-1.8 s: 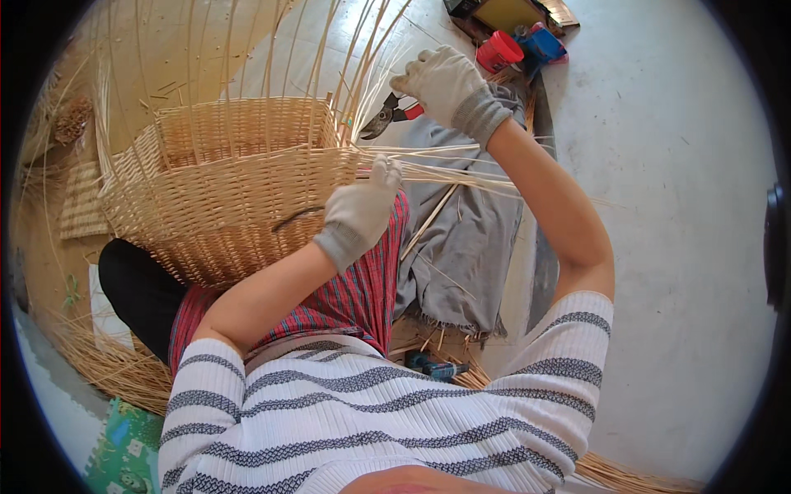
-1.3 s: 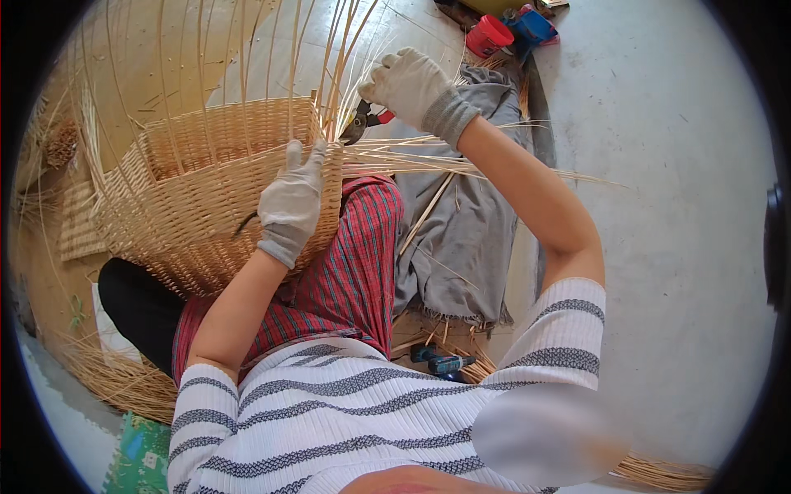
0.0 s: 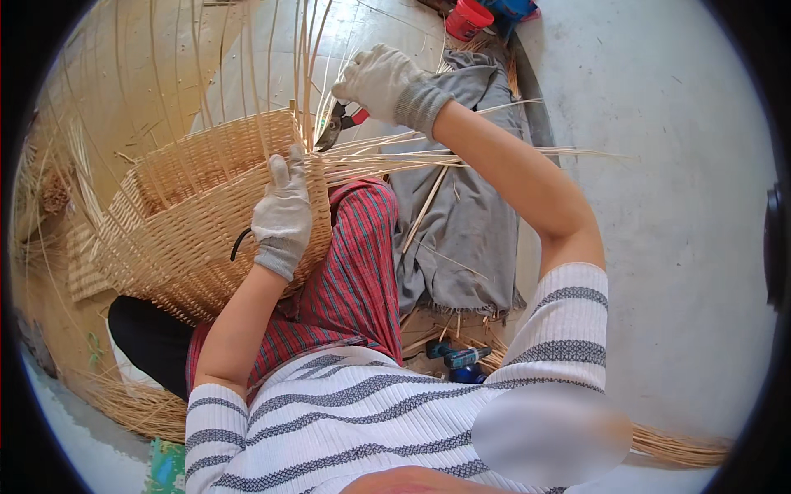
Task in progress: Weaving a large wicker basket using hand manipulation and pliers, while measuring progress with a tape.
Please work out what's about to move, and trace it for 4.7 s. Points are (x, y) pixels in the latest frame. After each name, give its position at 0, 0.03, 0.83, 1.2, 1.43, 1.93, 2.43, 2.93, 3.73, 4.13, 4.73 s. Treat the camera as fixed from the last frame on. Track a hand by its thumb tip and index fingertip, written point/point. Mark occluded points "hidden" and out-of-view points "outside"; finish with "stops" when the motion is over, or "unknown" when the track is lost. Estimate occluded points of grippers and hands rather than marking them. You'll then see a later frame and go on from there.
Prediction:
red-handled pruning shears: (341, 121) (340, 121) (334, 129) (365, 109) (449, 190) (423, 270) (416, 267) stops
blue tape measure: hidden hidden hidden hidden (179, 244) (211, 450) hidden hidden (234, 269) (361, 116) (357, 115)
left hand: (290, 195)/(294, 146) (289, 195)/(293, 146) (309, 167)/(315, 154) (278, 159)/(282, 151) (164, 205)/(162, 199) (179, 439)/(183, 437) (223, 241)/(227, 215) (294, 179)/(305, 147) (212, 267)/(216, 270) (94, 232)/(99, 231) (82, 235)/(86, 244)
right hand: (365, 97)/(349, 91) (365, 97)/(349, 91) (337, 109)/(335, 105) (395, 109)/(384, 93) (426, 193)/(438, 178) (423, 242)/(436, 238) (328, 152)/(335, 127) (332, 162)/(333, 140) (237, 273)/(226, 242) (361, 113)/(368, 106) (340, 122)/(347, 115)

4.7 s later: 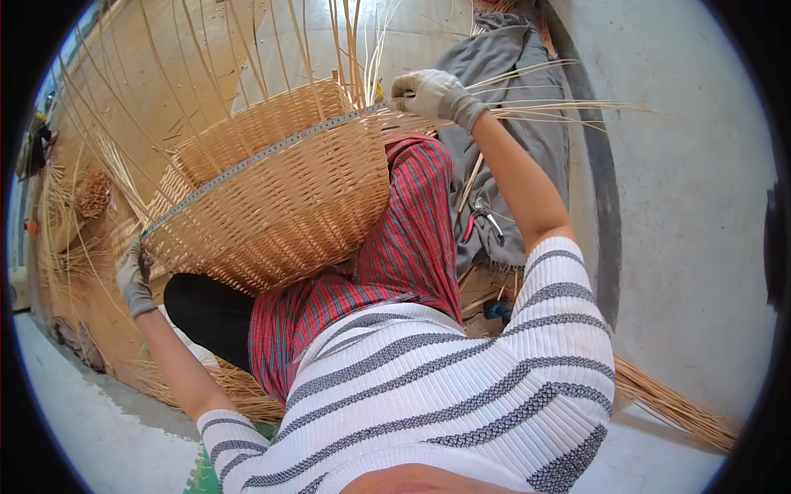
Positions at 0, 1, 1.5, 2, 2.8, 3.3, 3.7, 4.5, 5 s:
large wicker basket: (272, 191) (264, 198) (290, 172) (278, 167) (278, 167) (274, 174) (278, 193) stops
blue tape measure: (409, 95) (369, 177) (395, 144) (317, 298) (307, 301) (313, 302) (306, 290) (305, 287) (309, 284)
left hand: (133, 237)/(139, 245) (183, 263)/(176, 263) (224, 252)/(200, 245) (281, 247)/(296, 241) (291, 264)/(312, 275) (296, 267)/(314, 274) (288, 265)/(299, 263) stops
right hand: (394, 103)/(399, 95) (354, 171)/(357, 173) (377, 142)/(381, 142) (300, 281)/(307, 286) (202, 107)/(205, 122) (207, 115)/(209, 119) (206, 112)/(206, 119) (204, 108)/(207, 115) (206, 102)/(209, 105)

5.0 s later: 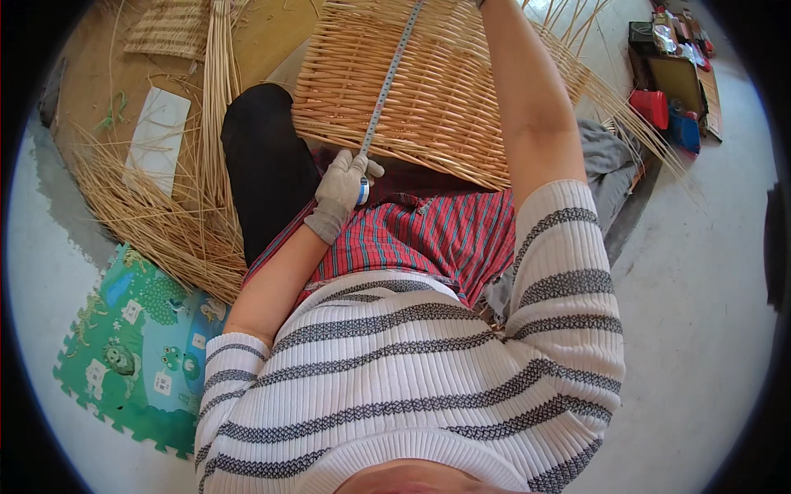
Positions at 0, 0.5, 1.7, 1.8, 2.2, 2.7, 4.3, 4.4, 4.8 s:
blue tape measure: (362, 191) (357, 191) (383, 196) (383, 196) (389, 195) (404, 201) (432, 208) stops
left hand: (360, 154)/(369, 166) (356, 155)/(363, 165) (388, 161)/(397, 170) (387, 161)/(397, 170) (389, 162)/(397, 169) (412, 168)/(419, 176) (441, 176)/(447, 185) (441, 176)/(446, 185) (429, 175)/(435, 183)

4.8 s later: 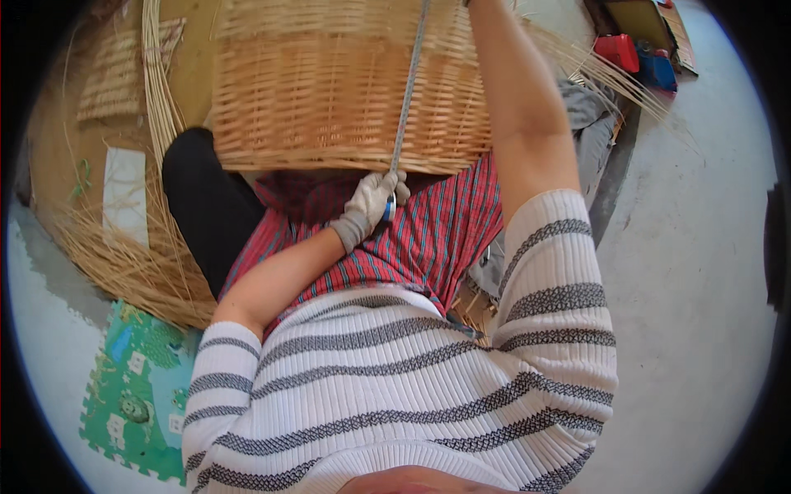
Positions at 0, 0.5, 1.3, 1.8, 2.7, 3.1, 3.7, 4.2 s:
large wicker basket: (352, 80) (351, 72) (351, 70) (435, 30) (375, 42) (373, 25) (367, 50) (370, 52)
blue tape measure: (388, 209) (382, 206) (465, 230) hidden hidden hidden hidden hidden
left hand: (372, 176)/(383, 181) (398, 172)/(406, 179) (458, 7)/outside outside (354, 14)/outside outside outside (253, 86)/(258, 72)
right hand: outside (427, 113)/(415, 110) (501, 198)/(504, 194) (445, 120)/(423, 106) outside outside (418, 3)/outside (400, 30)/(420, 20)

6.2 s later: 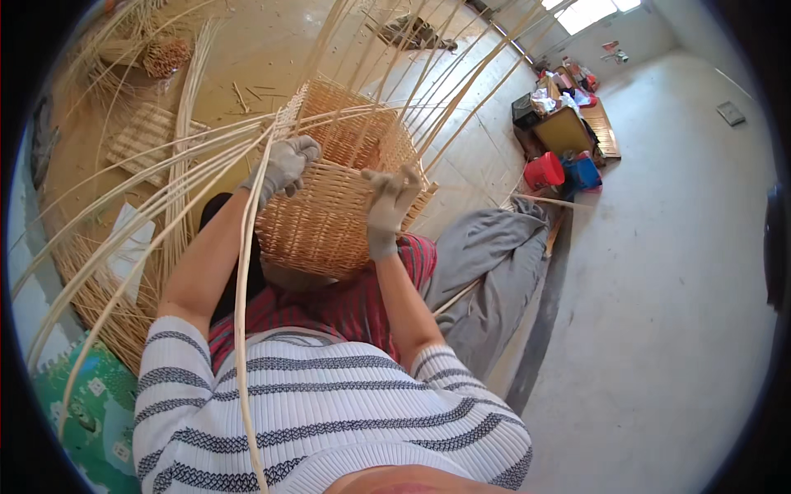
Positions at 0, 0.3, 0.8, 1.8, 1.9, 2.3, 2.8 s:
large wicker basket: (340, 183) (349, 183) (355, 188) (368, 189) (368, 189) (368, 189) (339, 170)
left hand: (310, 153)/(319, 159) (332, 139)/(316, 160) (362, 155)/(345, 171) (239, 170)/(239, 159) (222, 171)/(219, 158) (260, 150)/(252, 116) (271, 174)/(252, 144)
right hand: (393, 155)/(412, 135) (401, 184)/(399, 178) (408, 106)/(426, 78) (367, 215)/(366, 208) (289, 234)/(284, 219) (233, 288)/(237, 280) (376, 170)/(371, 160)

